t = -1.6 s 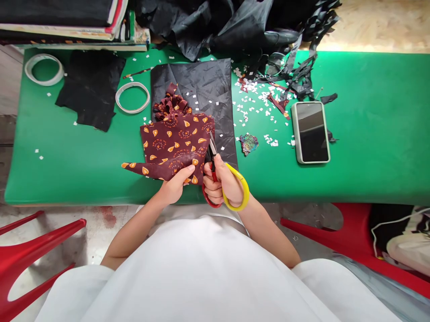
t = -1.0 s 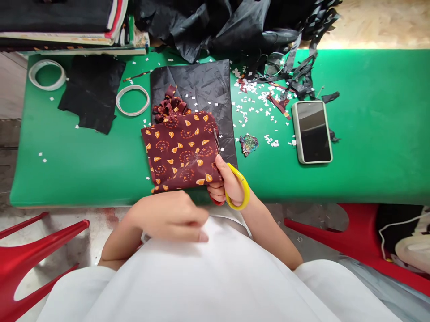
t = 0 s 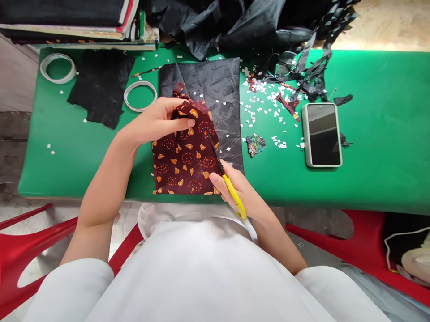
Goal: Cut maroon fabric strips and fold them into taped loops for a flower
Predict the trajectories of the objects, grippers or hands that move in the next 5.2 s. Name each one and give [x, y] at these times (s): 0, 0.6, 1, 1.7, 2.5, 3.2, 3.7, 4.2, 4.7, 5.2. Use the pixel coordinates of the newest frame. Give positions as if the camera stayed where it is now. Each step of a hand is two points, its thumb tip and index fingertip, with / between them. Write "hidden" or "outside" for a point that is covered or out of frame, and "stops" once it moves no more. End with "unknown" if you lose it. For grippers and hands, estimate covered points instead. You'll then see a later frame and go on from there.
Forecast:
red and yellow handled scissors: [223, 173] [218, 172] stops
maroon patterned fabric piece: [184, 154] [180, 155] [179, 156] [177, 158] [177, 157] [179, 160] [180, 162] [179, 163] stops
left hand: [191, 122]/[190, 110] [198, 142]/[196, 129] [197, 142]/[195, 134] [203, 142]/[195, 142] [202, 137]/[196, 140] [204, 145]/[199, 147] [208, 147]/[203, 149] [206, 147]/[200, 150] [202, 135]/[197, 136] [203, 140]/[198, 143]
right hand: [206, 173]/[207, 176] [205, 171]/[205, 175] [202, 177]/[199, 171] [197, 174]/[210, 183] [201, 170]/[209, 184] [198, 178]/[198, 167] [198, 174]/[200, 172] [198, 168]/[210, 180] [198, 167]/[200, 173] [200, 184]/[198, 164]

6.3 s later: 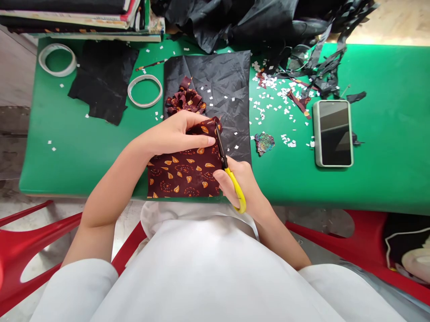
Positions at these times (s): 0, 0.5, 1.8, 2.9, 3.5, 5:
red and yellow handled scissors: [226, 168] [226, 169] [254, 146] [231, 104] [235, 100] [235, 100]
maroon patterned fabric piece: [185, 161] [185, 161] [138, 149] [128, 131] stops
maroon fabric strip: hidden hidden [210, 150] [212, 148] [212, 149] [216, 125]
left hand: [215, 139]/[210, 143] [215, 129]/[206, 139] [151, 111]/[148, 116] [203, 130]/[202, 122] [202, 112]/[200, 115] [216, 121]/[219, 127]
right hand: [209, 166]/[207, 167] [210, 176]/[208, 168] [228, 143]/[243, 146] [229, 110]/[231, 106] [222, 121]/[229, 129] [216, 130]/[217, 137]

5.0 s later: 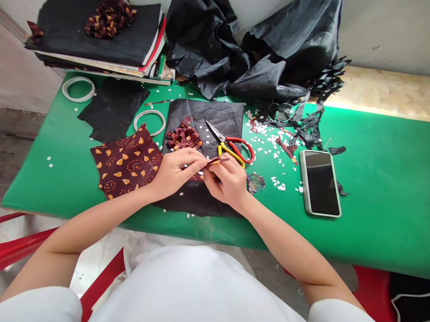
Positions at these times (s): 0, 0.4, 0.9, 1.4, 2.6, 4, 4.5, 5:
red and yellow handled scissors: [226, 144] [226, 144] [226, 144] [226, 144] [227, 144] [198, 176] [210, 165] [236, 156]
maroon fabric strip: [205, 168] [203, 174] [200, 167] [199, 166] [184, 159] [157, 124] [170, 147] [188, 139]
left hand: [206, 163]/[208, 167] [205, 175]/[204, 161] [206, 171]/[201, 156] [203, 156]/[194, 156] [192, 141]/[177, 140] [155, 116]/[142, 123] [144, 135]/[134, 139] [146, 150]/[137, 147]
right hand: [206, 169]/[206, 176] [202, 177]/[205, 183] [204, 174]/[206, 181] [207, 168]/[212, 176] [233, 158]/[233, 148] [211, 171]/[195, 196] [227, 153]/[204, 183] [256, 146]/[231, 177]

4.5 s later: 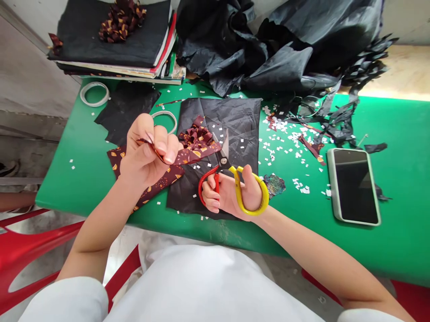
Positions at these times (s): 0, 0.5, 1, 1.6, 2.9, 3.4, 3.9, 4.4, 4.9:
red and yellow handled scissors: [226, 169] [256, 160] [258, 158] [264, 149] [267, 147] [271, 146] [273, 145] [270, 149] [267, 147]
maroon fabric strip: [188, 156] [208, 146] [212, 142] [189, 168] [229, 175] [235, 179] [234, 180] [236, 183] [227, 173]
left hand: [162, 144]/[149, 144] [164, 159]/[152, 153] [167, 156]/[155, 151] [182, 151]/[165, 152] [208, 150]/[213, 164] [222, 183]/[221, 175] [221, 192]/[222, 185] [224, 199]/[222, 196] [217, 180]/[208, 181]
right hand: [245, 156]/[220, 187] [279, 148]/[250, 182] [262, 153]/[257, 180] [276, 152]/[251, 168] [246, 171]/[256, 168] [251, 173]/[260, 169] [251, 172]/[262, 168] [251, 175]/[260, 171] [250, 167]/[253, 168]

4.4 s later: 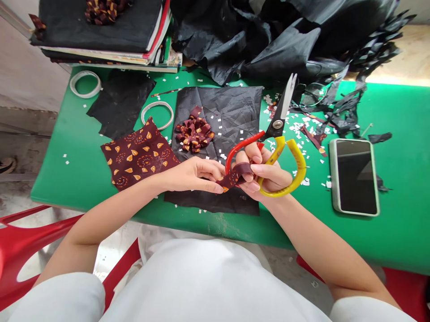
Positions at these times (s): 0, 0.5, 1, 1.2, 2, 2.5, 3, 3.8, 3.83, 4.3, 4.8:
red and yellow handled scissors: [272, 138] [268, 136] [242, 151] [234, 164] [250, 152] [274, 126] [249, 136] stops
maroon fabric strip: [235, 175] [225, 166] [190, 122] [190, 123] [215, 136] [197, 146] [210, 164] [224, 174] [225, 174] [223, 175] [222, 168]
left hand: [223, 192]/[220, 189] [214, 173]/[205, 174] [187, 121]/[180, 129] [188, 124]/[180, 130] [205, 152]/[195, 150] [202, 151]/[191, 147] [211, 171]/[201, 169] [223, 185]/[208, 180] [222, 186]/[207, 181] [214, 177]/[207, 181] [214, 172]/[208, 176]
right hand: [251, 166]/[260, 163] [249, 158]/[252, 159] [288, 138]/[240, 175] [279, 144]/[233, 191] [282, 134]/[247, 180] [259, 133]/[264, 152] [271, 142]/[273, 135] [355, 201]/[370, 190] [354, 201]/[370, 190] [354, 202]/[372, 192] [395, 202]/[394, 194]

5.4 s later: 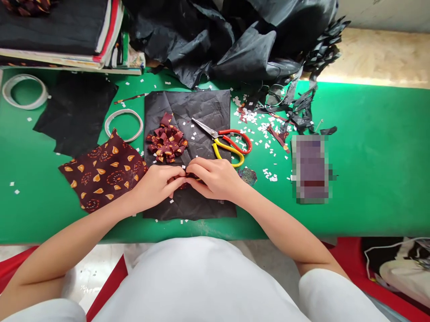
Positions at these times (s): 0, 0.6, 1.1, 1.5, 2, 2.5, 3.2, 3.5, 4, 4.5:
left hand: [185, 177]/[181, 185] [185, 175]/[183, 183] [181, 174]/[179, 183] [182, 173]/[180, 182] [184, 172]/[173, 183] [178, 163]/[165, 178] [186, 179]/[188, 182] [187, 181]/[190, 184] [188, 180]/[188, 182] [183, 172]/[179, 172]
right hand: [187, 177]/[190, 174] [191, 176]/[200, 178] [199, 168]/[217, 177] [204, 161]/[217, 171] [198, 165]/[207, 173] [197, 164]/[208, 173] [198, 182]/[192, 172] [191, 183]/[186, 173] [191, 181]/[197, 180] [191, 179]/[194, 180]

